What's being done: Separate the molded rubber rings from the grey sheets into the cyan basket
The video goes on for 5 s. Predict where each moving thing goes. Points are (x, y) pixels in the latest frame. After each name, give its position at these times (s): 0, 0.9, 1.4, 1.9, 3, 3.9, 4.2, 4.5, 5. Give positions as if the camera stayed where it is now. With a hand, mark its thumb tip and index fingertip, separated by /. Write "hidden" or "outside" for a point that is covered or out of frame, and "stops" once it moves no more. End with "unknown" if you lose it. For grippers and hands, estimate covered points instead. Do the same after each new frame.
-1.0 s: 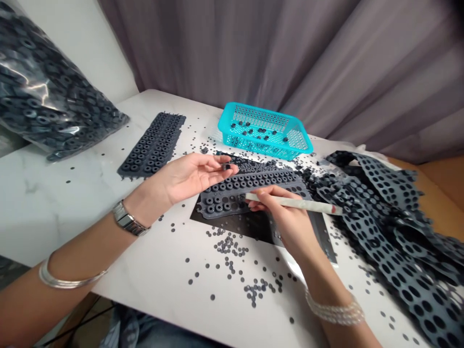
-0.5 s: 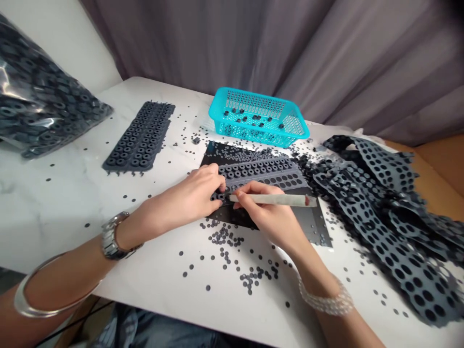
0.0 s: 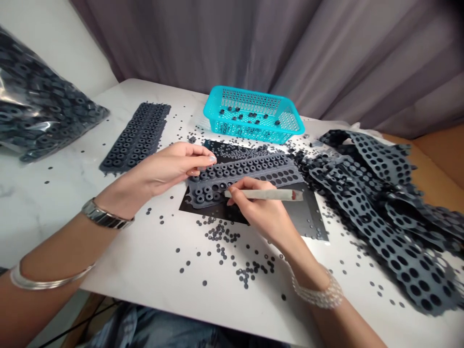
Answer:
white pen-shaped tool: (264, 194) (262, 199) (267, 199) (411, 191) (253, 194) (264, 188) (263, 188) (287, 180) (360, 185)
handful of dark rubber rings: hidden (198, 141) (234, 172) hidden hidden (207, 160) (207, 159) (206, 159) hidden
left hand: (217, 160)/(218, 164) (207, 145)/(205, 145) (235, 171)/(232, 180) (205, 182)/(211, 186) (210, 181)/(210, 183) (210, 157)/(222, 150) (212, 155)/(222, 152) (214, 150)/(224, 151) (274, 162)/(273, 154)
right hand: (232, 189)/(230, 200) (233, 192)/(229, 203) (239, 171)/(231, 171) (414, 143)/(379, 135) (222, 190)/(220, 205) (229, 182)/(224, 184) (228, 181)/(222, 186) (254, 170)/(247, 174) (316, 154)/(301, 150)

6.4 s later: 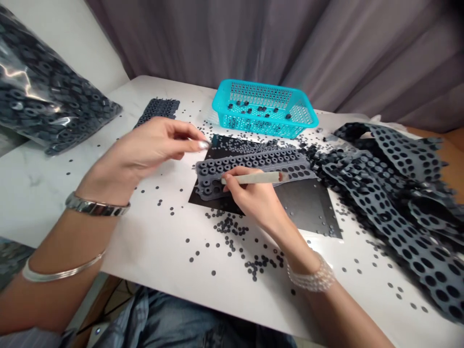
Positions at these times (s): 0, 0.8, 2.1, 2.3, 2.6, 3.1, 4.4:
white pen-shaped tool: (255, 178) (279, 175) (247, 178) (268, 174) (276, 174) (269, 178) (280, 173)
handful of dark rubber rings: hidden (216, 145) (179, 145) (200, 148) (210, 145) (204, 148) (192, 154)
left hand: (209, 153)/(209, 150) (213, 147)/(216, 142) (206, 162)/(205, 162) (205, 143)/(205, 143) (209, 145)/(214, 143) (198, 145)/(206, 137) (205, 146)/(209, 141)
right hand: (228, 175)/(222, 186) (243, 164)/(236, 169) (220, 176)/(214, 186) (233, 168)/(225, 172) (240, 166)/(232, 170) (232, 171)/(225, 179) (242, 168)/(234, 173)

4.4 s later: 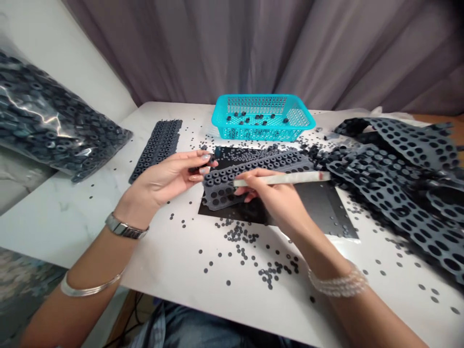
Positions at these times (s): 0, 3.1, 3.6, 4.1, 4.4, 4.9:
white pen-shaped tool: (281, 179) (388, 212) (341, 212) (343, 173) (334, 178) (326, 180)
grey molded rubber sheet, partly emptied: (257, 174) (261, 180) (241, 186) (224, 193) (215, 196) (213, 197)
right hand: (245, 177)/(238, 183) (334, 191)/(318, 186) (305, 194)/(292, 189) (311, 168)/(305, 175) (303, 173)/(298, 181) (297, 174)/(295, 186)

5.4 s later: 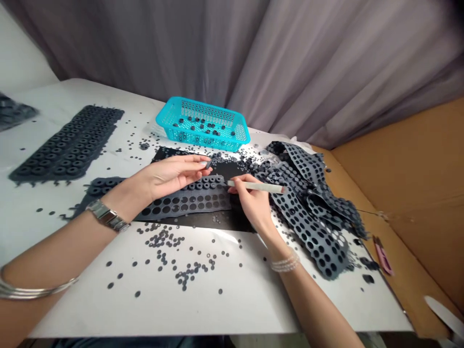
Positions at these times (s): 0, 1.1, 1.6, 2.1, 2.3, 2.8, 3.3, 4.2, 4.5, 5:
white pen-shaped tool: (257, 187) (247, 181) (244, 182) (263, 186) (261, 187) (250, 187) (243, 187) (272, 186) (267, 188) (247, 189)
grey molded rubber sheet, partly emptied: (155, 198) (156, 199) (165, 200) (165, 200) (165, 200) (165, 200) (161, 198) (171, 204) (171, 204) (168, 200)
handful of dark rubber rings: (208, 164) hidden hidden (198, 171) (196, 173) (192, 171) hidden hidden (204, 180) hidden
left hand: (205, 167)/(210, 161) (214, 186)/(219, 182) (209, 162)/(208, 162) (204, 162)/(208, 160) (205, 162)/(207, 161) (204, 168)/(209, 166) (211, 188)/(215, 183) (210, 173)/(215, 166) (215, 169)/(217, 174) (207, 180)/(208, 181)
right hand: (236, 178)/(232, 185) (227, 180)/(224, 187) (226, 182)/(223, 189) (239, 178)/(234, 183) (238, 179)/(233, 185) (228, 181)/(224, 188) (221, 183)/(219, 192) (247, 177)/(241, 180) (243, 178)/(237, 182) (223, 183)/(219, 190)

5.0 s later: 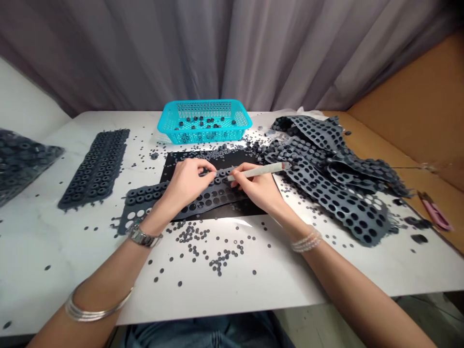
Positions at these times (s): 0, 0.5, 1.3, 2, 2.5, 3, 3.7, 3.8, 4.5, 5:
white pen-shaped tool: (258, 171) (249, 172) (282, 163) (271, 170) (248, 169) (240, 171) (249, 156) (252, 163) (241, 168) (235, 170)
grey molded rubber sheet, partly emptied: (186, 198) (181, 199) (194, 194) (194, 194) (178, 201) (174, 205) (174, 212) (174, 212) (174, 212) (176, 206)
left hand: (217, 172)/(219, 173) (218, 179)/(221, 180) (200, 152)/(200, 147) (192, 146)/(193, 146) (212, 176)/(217, 175) (215, 177)/(216, 179) (196, 154)/(194, 147) (192, 153)/(190, 147) (202, 164)/(204, 164) (211, 178)/(211, 178)
right hand: (233, 171)/(231, 179) (228, 174)/(228, 184) (259, 156)/(254, 163) (244, 164)/(242, 169) (225, 171)/(225, 176) (222, 175)/(223, 182) (230, 152)/(226, 156) (231, 159)/(226, 163) (221, 172)/(220, 177) (219, 174)/(219, 183)

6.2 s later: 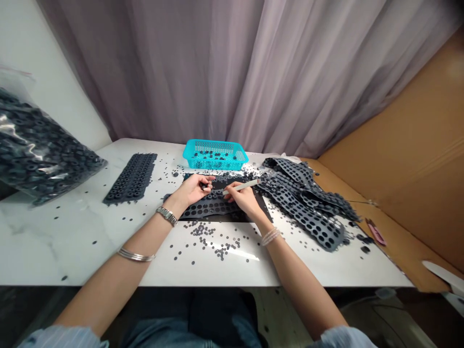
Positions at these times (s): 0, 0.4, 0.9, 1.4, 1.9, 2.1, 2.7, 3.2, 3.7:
white pen-shaped tool: (243, 187) (241, 187) (237, 185) (251, 183) (250, 181) (247, 185) (257, 180) (252, 182) (238, 188)
handful of dark rubber rings: (204, 185) (204, 183) (204, 181) (204, 179) (200, 147) hidden hidden hidden hidden
left hand: (210, 183)/(214, 177) (217, 194)/(220, 191) (211, 176)/(210, 175) (209, 173)/(210, 170) (205, 140)/(209, 141) (212, 131)/(213, 138) (200, 165)/(205, 162) (206, 180)/(209, 177) (210, 195)/(214, 192)
right hand: (228, 187)/(226, 191) (224, 190)/(222, 194) (224, 191)/(222, 195) (236, 181)/(233, 184) (236, 182)/(232, 185) (234, 183)/(230, 187) (242, 178)/(238, 180) (237, 181)/(234, 185) (222, 190)/(220, 194)

